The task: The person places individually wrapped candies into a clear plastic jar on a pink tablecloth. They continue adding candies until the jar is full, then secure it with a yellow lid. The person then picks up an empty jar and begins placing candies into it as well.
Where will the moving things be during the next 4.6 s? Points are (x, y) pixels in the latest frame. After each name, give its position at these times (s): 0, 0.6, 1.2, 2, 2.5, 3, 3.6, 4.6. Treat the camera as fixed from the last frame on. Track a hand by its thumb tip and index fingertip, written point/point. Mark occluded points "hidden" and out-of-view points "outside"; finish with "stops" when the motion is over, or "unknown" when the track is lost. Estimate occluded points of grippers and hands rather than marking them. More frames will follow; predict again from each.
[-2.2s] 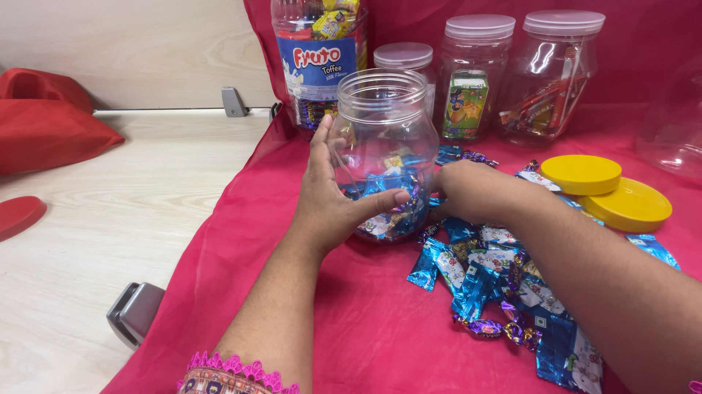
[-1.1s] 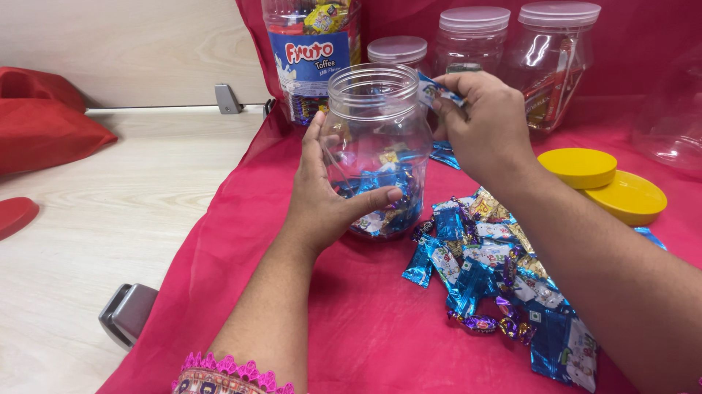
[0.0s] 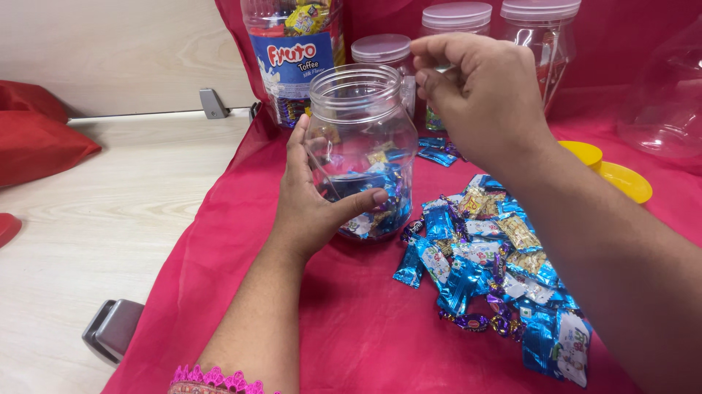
blue candy packet: (437, 221) (437, 217) (421, 159) (373, 78) hidden hidden hidden hidden
purple wrapped toffee: (412, 229) (412, 229) (412, 229) (412, 229) (412, 229) (412, 229) (412, 229) (388, 12)
right hand: (422, 78)/(416, 54) (449, 225)/(433, 200) (428, 159)/(429, 142) (398, 67)/(398, 51) (424, 77)/(421, 69) (430, 205)/(432, 176) (449, 215)/(431, 191) (433, 47)/(421, 16)

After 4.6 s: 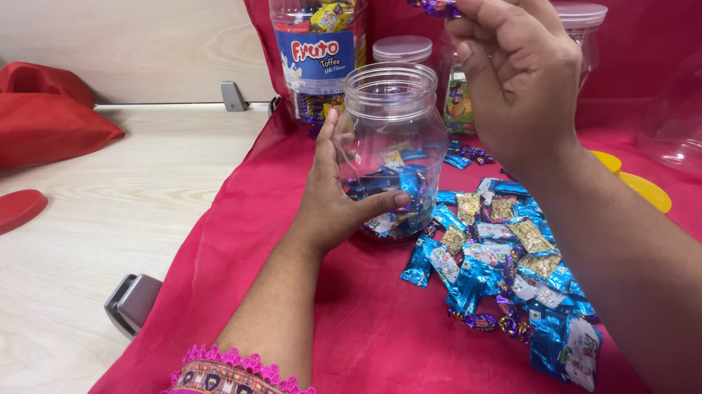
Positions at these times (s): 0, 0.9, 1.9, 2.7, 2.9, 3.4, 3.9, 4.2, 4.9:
purple wrapped toffee: (438, 7) hidden (395, 221) (395, 221) (395, 221) (395, 221) (395, 221) hidden hidden
gold candy packet: (468, 207) (468, 207) (464, 211) (459, 141) (453, 100) (415, 49) (405, 179) stops
right hand: (470, 46)/(461, 14) (420, 80)/(418, 67) (464, 222)/(445, 196) (456, 138)/(455, 117) (469, 81)/(461, 76) (453, 57)/(445, 41) (437, 74)/(433, 60) (461, 89)/(448, 83) (440, 206)/(435, 189)

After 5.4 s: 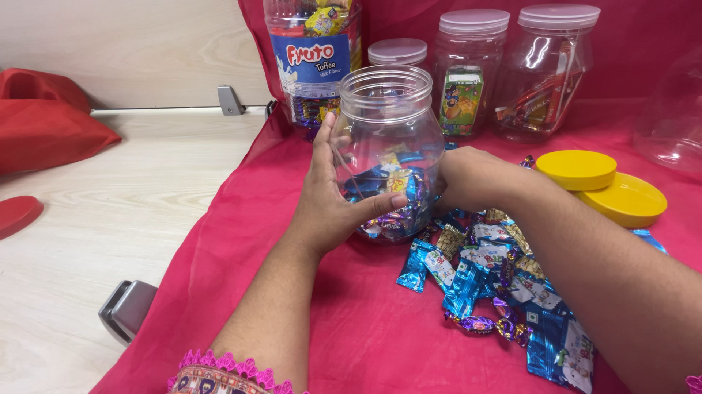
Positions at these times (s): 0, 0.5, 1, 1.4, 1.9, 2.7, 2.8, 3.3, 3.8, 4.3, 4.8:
blue candy packet: (438, 193) (440, 147) (422, 51) (401, 77) (384, 174) stops
blue and white candy packet: hidden hidden hidden hidden hidden hidden hidden (452, 202) (451, 162) (457, 76) (413, 82)
right hand: (441, 214)/(443, 198) (439, 159)/(430, 144) (445, 72)/(439, 63) (448, 81)/(416, 79) (447, 95)/(430, 82) (453, 220)/(451, 188) (459, 221)/(447, 194) (458, 211)/(452, 194) (450, 168)/(447, 142) (460, 67)/(465, 59) (444, 76)/(425, 57)

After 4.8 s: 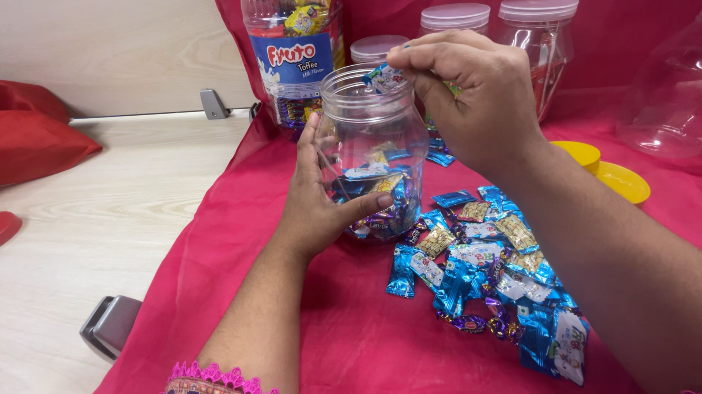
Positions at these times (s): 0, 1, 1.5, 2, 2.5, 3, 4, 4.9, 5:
blue and white candy packet: (385, 79) (370, 178) (370, 178) (370, 178) (370, 178) (370, 178) hidden hidden hidden
blue candy packet: (452, 199) (452, 199) (442, 201) (428, 202) (422, 195) (423, 165) (383, 150) hidden hidden
right hand: (416, 72)/(396, 53) (427, 91)/(420, 83) (445, 209)/(456, 166) (442, 217)/(421, 195) (431, 212)/(431, 202) (418, 180)/(411, 170) (397, 74)/(390, 66) (444, 225)/(439, 178) (445, 227)/(435, 184)

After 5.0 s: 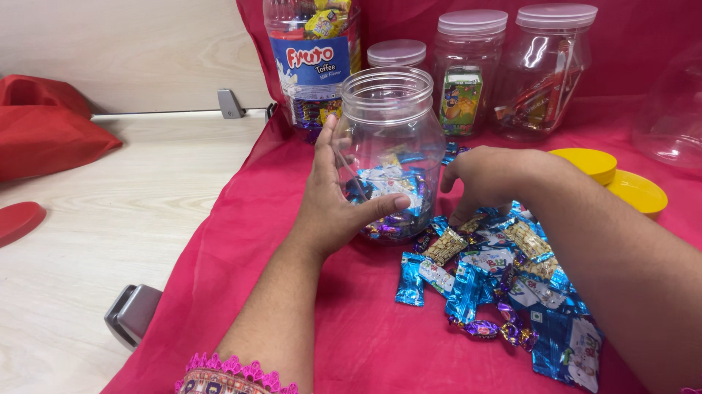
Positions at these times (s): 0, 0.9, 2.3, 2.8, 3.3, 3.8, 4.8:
blue candy packet: (439, 225) (433, 221) (399, 193) (399, 193) (399, 193) (399, 193) hidden
blue and white candy packet: hidden hidden (484, 203) (484, 203) (474, 196) (455, 172) (420, 92)
right hand: (460, 229)/(450, 187) (434, 228)/(431, 204) (438, 62)/(436, 42) (480, 202)/(499, 165) (477, 216)/(473, 187) (461, 186)/(448, 180) (445, 70)/(428, 56)

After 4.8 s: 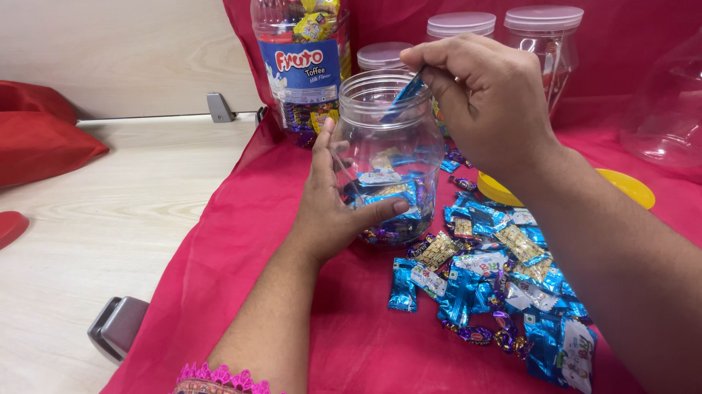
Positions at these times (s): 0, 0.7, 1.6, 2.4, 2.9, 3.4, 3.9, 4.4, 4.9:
small yellow lid: (500, 190) (500, 190) (547, 183) (576, 183) stops
blue and white candy packet: (406, 95) (409, 158) stops
purple wrapped toffee: hidden hidden hidden (487, 185) (468, 160) (451, 72) (431, 82) (408, 193) (408, 193)
left hand: (401, 206)/(325, 117) (402, 205)/(324, 118) (403, 207)/(323, 118) (405, 207)/(324, 122) (412, 207)/(330, 122) (417, 209)/(335, 121) (415, 209)/(332, 123) (416, 213)/(328, 123) (414, 216)/(322, 125)
right hand: (431, 72)/(414, 58) (443, 162)/(446, 138) (526, 156)/(526, 150) (502, 187)/(498, 183) (459, 152)/(461, 153) (450, 63)/(439, 54) (439, 80)/(431, 60) (450, 83)/(440, 70) (463, 230)/(450, 199)

